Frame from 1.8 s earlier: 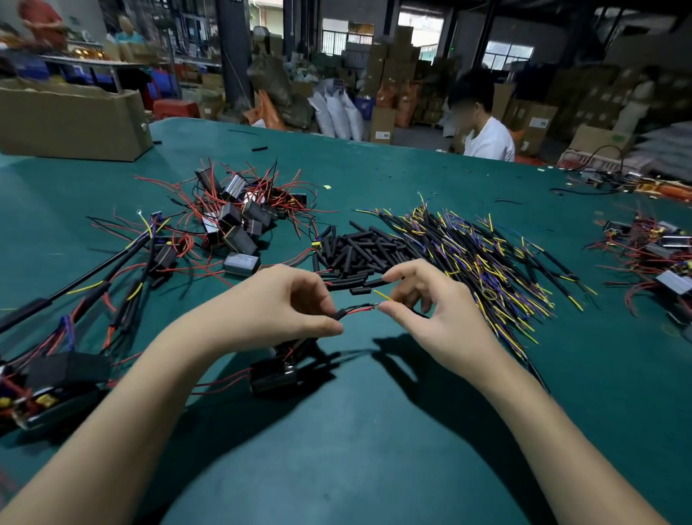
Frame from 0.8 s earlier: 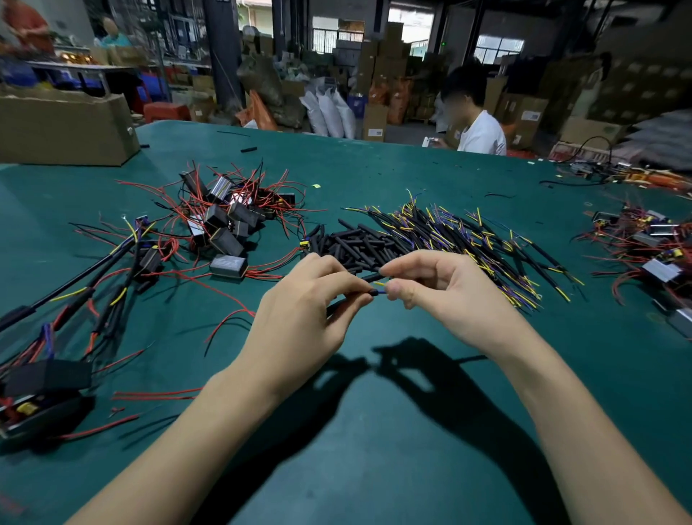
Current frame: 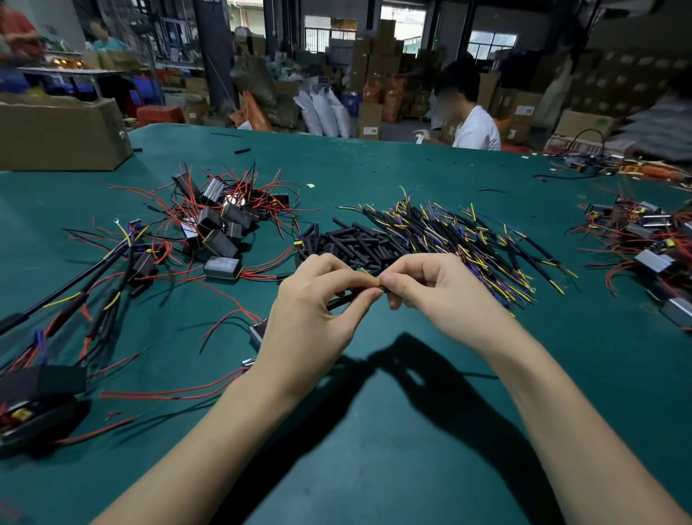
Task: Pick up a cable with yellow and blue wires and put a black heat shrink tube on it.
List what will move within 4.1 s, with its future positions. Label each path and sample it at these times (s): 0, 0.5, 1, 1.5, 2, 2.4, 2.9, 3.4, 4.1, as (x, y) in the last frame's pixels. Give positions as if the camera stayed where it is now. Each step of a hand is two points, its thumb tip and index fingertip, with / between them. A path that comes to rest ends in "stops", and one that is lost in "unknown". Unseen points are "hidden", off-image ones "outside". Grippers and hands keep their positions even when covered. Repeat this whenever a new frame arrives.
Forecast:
black cable with yellow and blue wires and attached component: (368, 289) (382, 290) (379, 298) (366, 311) (368, 313) (364, 316) (367, 307) (377, 299) (376, 252)
left hand: (379, 290)/(379, 284) (382, 290)/(381, 286) (374, 295)/(374, 286) (342, 311)/(348, 314) (374, 301)/(383, 303) (386, 299)/(382, 307) (356, 312)/(358, 309) (359, 306)/(368, 294) (361, 295)/(330, 254)
right hand: (378, 275)/(374, 294) (392, 290)/(390, 299) (384, 298)/(384, 304) (389, 306)/(387, 305) (387, 309)/(384, 309) (387, 308)/(391, 306) (391, 304)/(383, 293) (395, 311)/(392, 294) (408, 245)/(399, 243)

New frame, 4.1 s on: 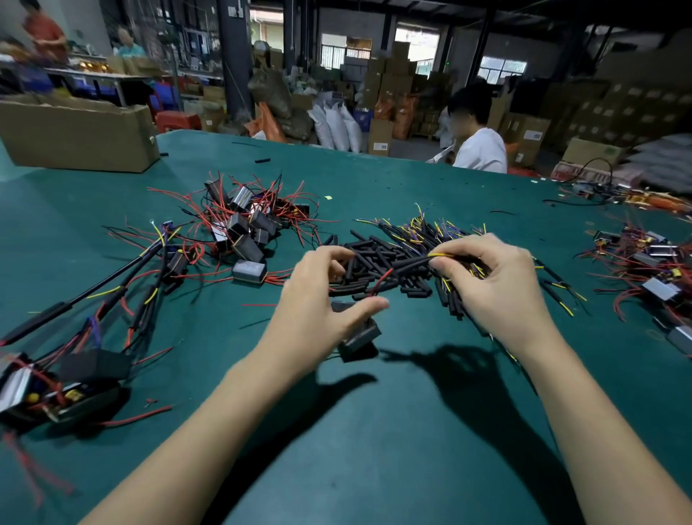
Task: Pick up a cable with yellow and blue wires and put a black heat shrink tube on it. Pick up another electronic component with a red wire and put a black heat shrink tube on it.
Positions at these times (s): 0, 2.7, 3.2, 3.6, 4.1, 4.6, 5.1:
black cable with yellow and blue wires and attached component: (405, 265) (149, 329) stops
black electronic component with red wires: hidden hidden hidden (238, 224) (314, 175) (332, 252) (359, 190)
silver-black electronic component with red wires: (249, 272) (249, 272) (256, 268) (250, 265) (253, 264) (262, 273) (275, 270)
left hand: (388, 305)/(358, 265) (311, 279)/(316, 279) (263, 266)/(262, 256) (257, 265)/(236, 240) (261, 263)/(245, 241) (272, 259)/(257, 230) (285, 266)/(249, 221)
right hand: (432, 261)/(426, 258) (271, 224)/(259, 214) (312, 227)/(303, 225) (228, 218)/(249, 230) (311, 155)/(310, 158) (310, 232)/(309, 242) (361, 161)/(355, 155)

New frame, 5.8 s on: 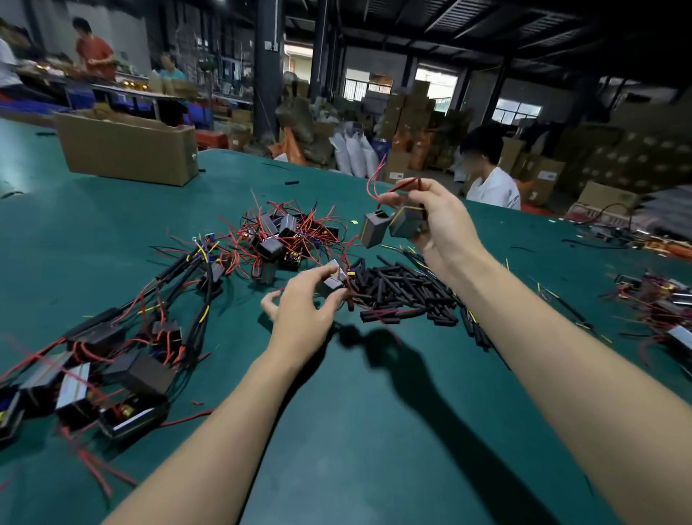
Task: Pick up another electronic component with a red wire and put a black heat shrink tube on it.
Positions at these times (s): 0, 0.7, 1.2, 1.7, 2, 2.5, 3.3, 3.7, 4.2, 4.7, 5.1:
black electronic component with red wires: (407, 222) (427, 256) (430, 282) (413, 348) (386, 352) (388, 352) (382, 345) (380, 351) (379, 356) (383, 355) (375, 348)
silver-black electronic component with red wires: (331, 286) (315, 282) (301, 296) stops
left hand: (343, 287)/(338, 262) (320, 296)/(322, 249) (378, 271)/(378, 247) (387, 313)/(379, 325) (376, 308)/(375, 314) (408, 328)/(403, 307) (382, 301)/(391, 298) (384, 299)/(400, 302) (397, 319)/(408, 320) (399, 322)/(406, 319) (386, 308)/(389, 307)
right hand: (412, 192)/(403, 185) (429, 236)/(428, 224) (431, 243)/(422, 251) (415, 308)/(412, 302) (408, 315)/(398, 303) (410, 316)/(406, 312) (406, 309)/(409, 314) (402, 318)/(407, 308) (411, 315)/(413, 314) (410, 317)/(409, 325) (429, 295)/(426, 295)

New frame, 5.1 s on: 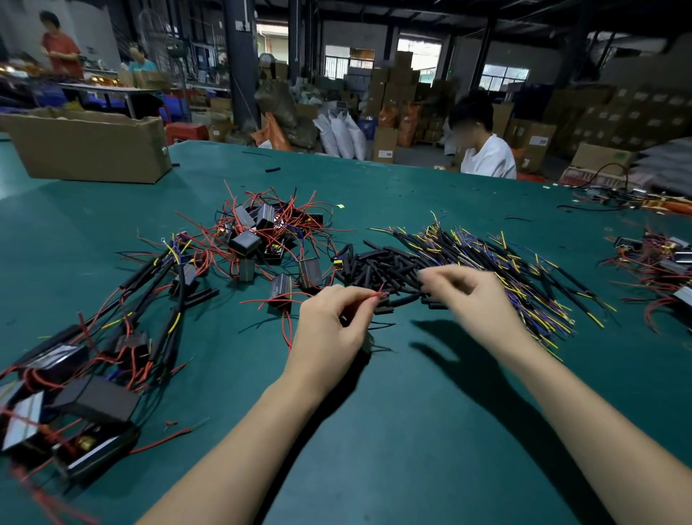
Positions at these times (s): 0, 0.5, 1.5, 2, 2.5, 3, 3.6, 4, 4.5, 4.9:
black electronic component with red wires: (365, 342) (368, 329) (368, 332) (369, 336) (369, 338) (370, 340) (371, 341) (373, 345) (391, 336) (390, 344)
long black heat shrink tube: hidden (436, 297) (443, 259) (422, 276) (413, 282) (413, 281) (411, 281) (408, 281) (426, 280) (398, 293)
left hand: (373, 297)/(378, 296) (352, 286)/(370, 297) (361, 289)/(369, 290) (369, 296)/(375, 288) (372, 298)/(377, 292) (373, 299)/(377, 290) (375, 300)/(379, 291) (384, 309)/(379, 282) (374, 310)/(377, 314) (373, 315)/(382, 314)
right hand: (420, 279)/(416, 279) (437, 288)/(439, 293) (436, 273)/(431, 263) (407, 275)/(413, 292) (405, 274)/(407, 292) (406, 272)/(407, 292) (397, 276)/(403, 297) (389, 278)/(400, 300) (404, 279)/(411, 298) (380, 307)/(389, 317)

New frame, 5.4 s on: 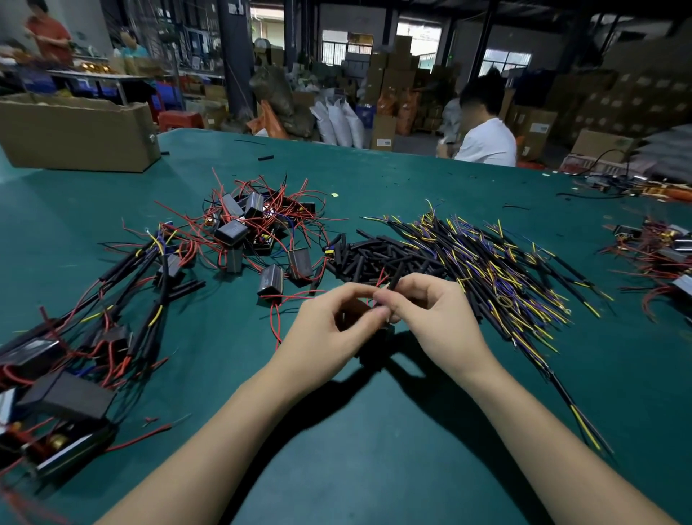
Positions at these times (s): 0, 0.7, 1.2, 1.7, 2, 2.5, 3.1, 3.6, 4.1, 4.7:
black electronic component with red wires: (376, 340) (362, 331) (362, 334) (361, 336) (362, 335) (355, 333) (358, 337) (354, 346) (353, 346) (358, 340)
short black heat shrink tube: hidden hidden hidden (422, 294) (436, 283) (392, 289) (381, 293) (367, 312) stops
left hand: (386, 308)/(390, 302) (370, 288)/(374, 301) (372, 292)/(375, 304) (371, 292)/(373, 305) (369, 293)/(373, 293) (365, 292)/(368, 297) (376, 301)/(371, 303) (388, 319)/(364, 296) (371, 304)/(377, 310) (388, 323)/(368, 313)
right hand: (376, 293)/(379, 304) (433, 271)/(427, 269) (423, 292)/(419, 292) (422, 294)/(421, 294) (444, 287)/(433, 280) (400, 277)/(394, 279) (386, 287)/(384, 289) (361, 314)/(360, 317) (379, 304)/(377, 310) (373, 297)/(372, 304)

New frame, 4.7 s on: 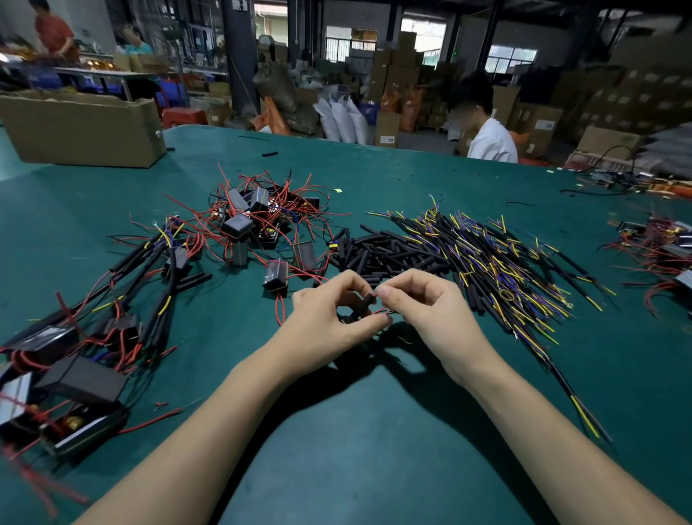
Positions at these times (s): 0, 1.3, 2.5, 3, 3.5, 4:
black electronic component with red wires: (362, 330) (354, 326) (348, 321) (350, 322) (353, 324) (359, 326)
short black heat shrink tube: hidden hidden (416, 277) (397, 290) (392, 287) (382, 296)
left hand: (391, 314)/(372, 304) (365, 299)/(360, 310) (360, 293)/(356, 306) (362, 295)/(358, 308) (365, 297)/(360, 310) (373, 304)/(373, 302)
right hand: (376, 289)/(376, 295) (394, 304)/(394, 296) (425, 271)/(422, 274) (406, 276)/(408, 273) (400, 285)/(397, 286) (390, 291)/(388, 298)

